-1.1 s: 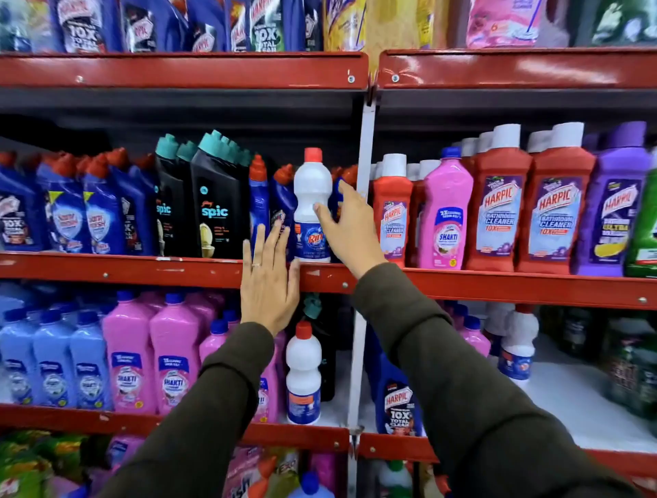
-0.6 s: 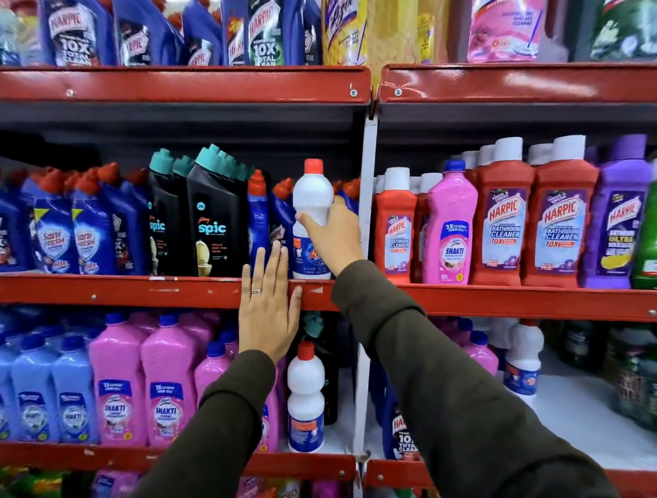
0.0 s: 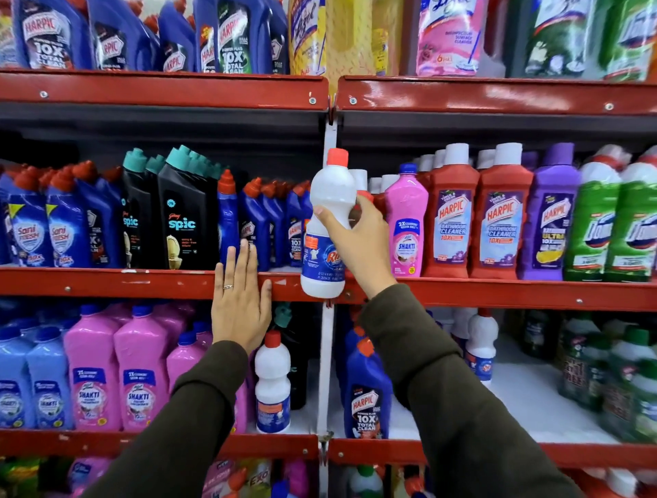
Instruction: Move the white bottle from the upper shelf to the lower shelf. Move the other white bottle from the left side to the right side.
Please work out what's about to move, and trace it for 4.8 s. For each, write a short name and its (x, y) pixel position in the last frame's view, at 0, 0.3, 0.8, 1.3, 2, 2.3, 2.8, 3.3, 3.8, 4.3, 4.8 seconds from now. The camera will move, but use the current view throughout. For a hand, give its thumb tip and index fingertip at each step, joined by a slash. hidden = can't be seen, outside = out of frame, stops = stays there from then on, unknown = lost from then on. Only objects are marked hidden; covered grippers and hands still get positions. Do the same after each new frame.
white bottle with red cap: (328, 226) (407, 273) (501, 353) (513, 376) (509, 366) stops
white bottle with red cap: (272, 383) (272, 383) (272, 383) (272, 383) (272, 383) (272, 383) (272, 383) (272, 383) (290, 378) (374, 406) (530, 386)
left hand: (263, 280)/(247, 249) (334, 305)/(320, 268) (436, 382)/(422, 342) (433, 422)/(416, 389) (434, 422)/(418, 387) (442, 425)/(428, 387) (318, 424)/(305, 384) (270, 437)/(254, 402) (272, 435)/(256, 401) (294, 441)/(279, 402) (436, 446)/(426, 403)
right hand: (320, 209)/(338, 200) (396, 258)/(409, 240) (490, 351)/(508, 323) (505, 380)/(523, 358) (503, 372)/(526, 350) (502, 377)/(524, 356) (374, 392)/(375, 372) (269, 390)/(282, 369) (281, 384)/(296, 365) (362, 406)/(374, 382) (500, 384)/(512, 369)

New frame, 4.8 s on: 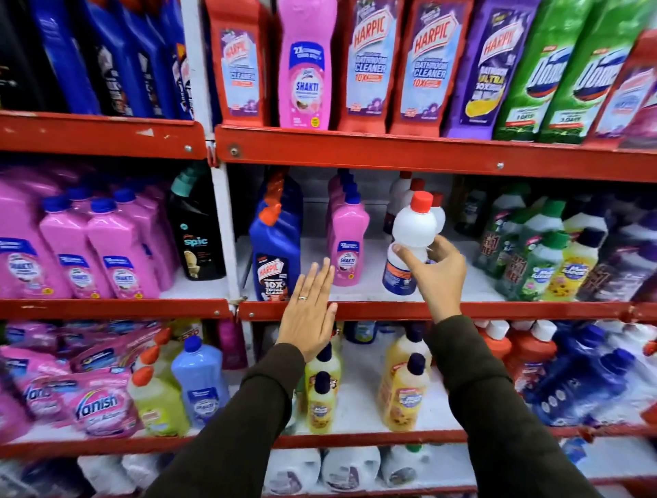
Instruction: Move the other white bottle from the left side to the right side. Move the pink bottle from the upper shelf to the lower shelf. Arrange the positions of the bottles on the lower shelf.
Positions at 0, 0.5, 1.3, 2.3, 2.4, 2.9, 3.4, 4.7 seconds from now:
white bottle with red cap: (410, 244) (438, 253) stops
pink bottle with blue cap: (306, 60) (306, 60) (306, 60) (305, 51) (303, 49) (336, 34) (362, 197) (355, 254)
left hand: (331, 302)/(328, 267) (335, 301)/(325, 271) (331, 292)/(322, 259) (272, 136)/(255, 89) (272, 134)/(255, 87) (272, 135)/(254, 87) (308, 239)/(297, 198) (283, 277)/(256, 254)
right hand: (396, 248)/(414, 234) (424, 256)/(440, 249) (356, 245)/(378, 226) (298, 53)/(321, 38) (298, 52)/(322, 37) (338, 27)/(355, 15) (366, 202)/(381, 173) (365, 257)/(373, 244)

